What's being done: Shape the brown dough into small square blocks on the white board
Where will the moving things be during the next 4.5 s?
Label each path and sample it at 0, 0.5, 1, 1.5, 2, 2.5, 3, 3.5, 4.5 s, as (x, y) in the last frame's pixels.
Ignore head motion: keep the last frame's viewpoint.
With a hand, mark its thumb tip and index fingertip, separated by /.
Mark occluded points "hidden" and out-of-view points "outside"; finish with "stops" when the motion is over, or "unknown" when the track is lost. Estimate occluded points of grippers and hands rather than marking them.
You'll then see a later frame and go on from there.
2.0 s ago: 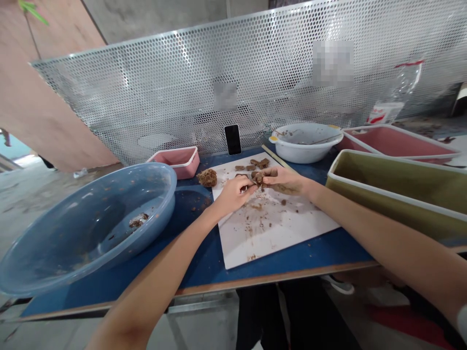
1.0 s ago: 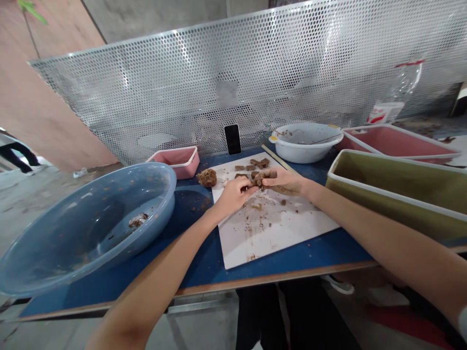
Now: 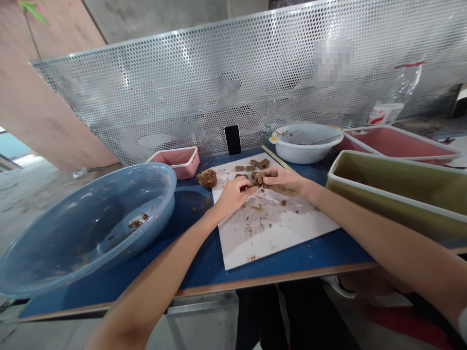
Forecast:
large brown dough block: (263, 178) (262, 178) (262, 179) (262, 179) (262, 179) (263, 179) (262, 180) (261, 183) (259, 187)
left hand: (258, 186)/(252, 193) (260, 186)/(253, 193) (260, 187)/(253, 194) (261, 187)/(252, 194) (260, 188)/(253, 192) (248, 181)/(247, 184) stops
right hand: (262, 181)/(257, 183) (262, 182)/(260, 184) (263, 182)/(259, 184) (262, 184)/(258, 184) (262, 183)/(258, 185) (260, 183)/(255, 183) (257, 189)/(256, 186) (257, 194)/(258, 189) (255, 199)/(257, 192)

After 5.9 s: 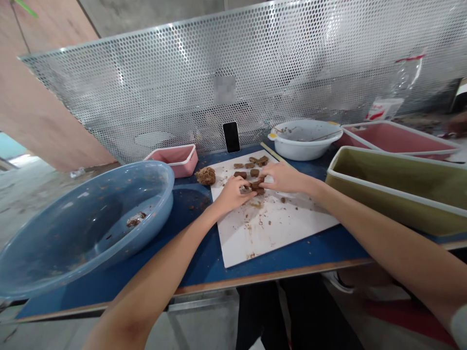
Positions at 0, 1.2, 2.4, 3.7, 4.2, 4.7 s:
left hand: (258, 193)/(252, 192) (254, 181)/(251, 185) (254, 182)/(250, 187) (254, 182)/(251, 186) (256, 183)/(249, 174) (255, 185)/(251, 177)

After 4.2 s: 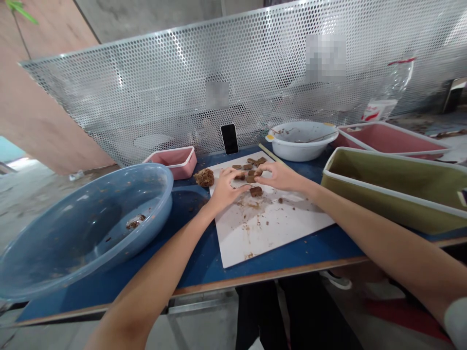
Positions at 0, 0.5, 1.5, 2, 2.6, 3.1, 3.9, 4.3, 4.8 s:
left hand: (253, 185)/(247, 175) (253, 187)/(249, 179) (251, 179)/(247, 182) (250, 178)/(246, 183) (250, 179)/(247, 183) (249, 181)/(247, 185) (252, 181)/(248, 184) (249, 176)/(249, 179) (251, 178)/(248, 183)
right hand: (254, 179)/(255, 180) (251, 181)/(254, 184) (252, 178)/(254, 178) (250, 181)/(252, 182) (249, 179)/(250, 181) (250, 179)/(252, 182) (251, 177)/(252, 179) (250, 176)/(251, 179) (251, 185)/(246, 174)

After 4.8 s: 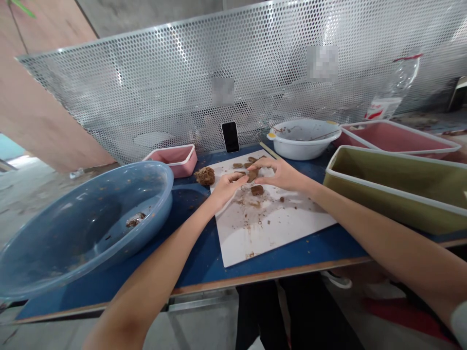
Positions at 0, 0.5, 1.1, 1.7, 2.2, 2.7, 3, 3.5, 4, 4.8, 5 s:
small brown dough piece: (252, 175) (252, 179) (253, 182) (254, 182) (255, 181) (255, 182) (256, 184) (256, 184) hidden hidden hidden
right hand: (252, 183)/(247, 172) (253, 184)/(250, 179) (254, 183)/(255, 182) (255, 185)/(257, 184) (256, 185)/(257, 185) (257, 184)/(258, 185) (260, 182)/(256, 182) (262, 179)/(255, 184) (264, 181)/(255, 186) (260, 185)/(261, 186) (261, 186)/(261, 186)

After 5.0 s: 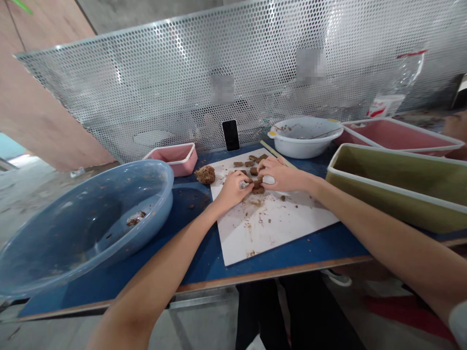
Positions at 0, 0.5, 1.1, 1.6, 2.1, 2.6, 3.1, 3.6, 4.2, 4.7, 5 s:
left hand: (254, 184)/(251, 186) (254, 184)/(252, 186) (254, 184)/(253, 186) (254, 184)/(252, 187) (254, 184)/(253, 186) (255, 185)/(253, 188) (245, 179)/(250, 179) (251, 183)/(252, 183) stops
right hand: (261, 184)/(262, 184) (260, 184)/(261, 185) (261, 183)/(261, 184) (261, 184)/(264, 186) (262, 185)/(262, 184) (256, 192)/(259, 186) (256, 193)/(260, 187) (256, 183)/(257, 183) stops

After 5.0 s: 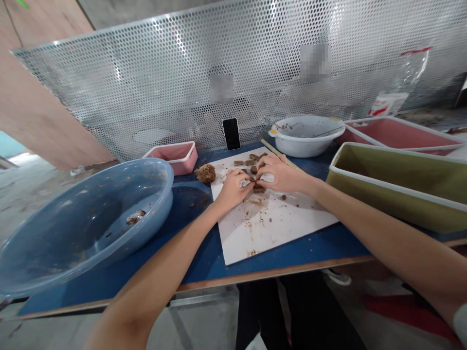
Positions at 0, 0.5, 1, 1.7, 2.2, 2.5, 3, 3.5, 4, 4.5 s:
large brown dough block: (259, 187) (259, 184) (258, 184) (259, 183) (260, 183) (260, 181) (262, 178) (269, 172) stops
left hand: (254, 182)/(253, 184) (246, 180)/(250, 180) stops
right hand: (256, 182)/(259, 183) (256, 193)/(260, 186) (256, 193)/(261, 187) (256, 192)/(260, 187) (257, 192)/(261, 187) (257, 191)/(260, 187) (260, 186)/(263, 183) (265, 179)/(269, 174) (264, 177)/(267, 172) (264, 178)/(266, 170)

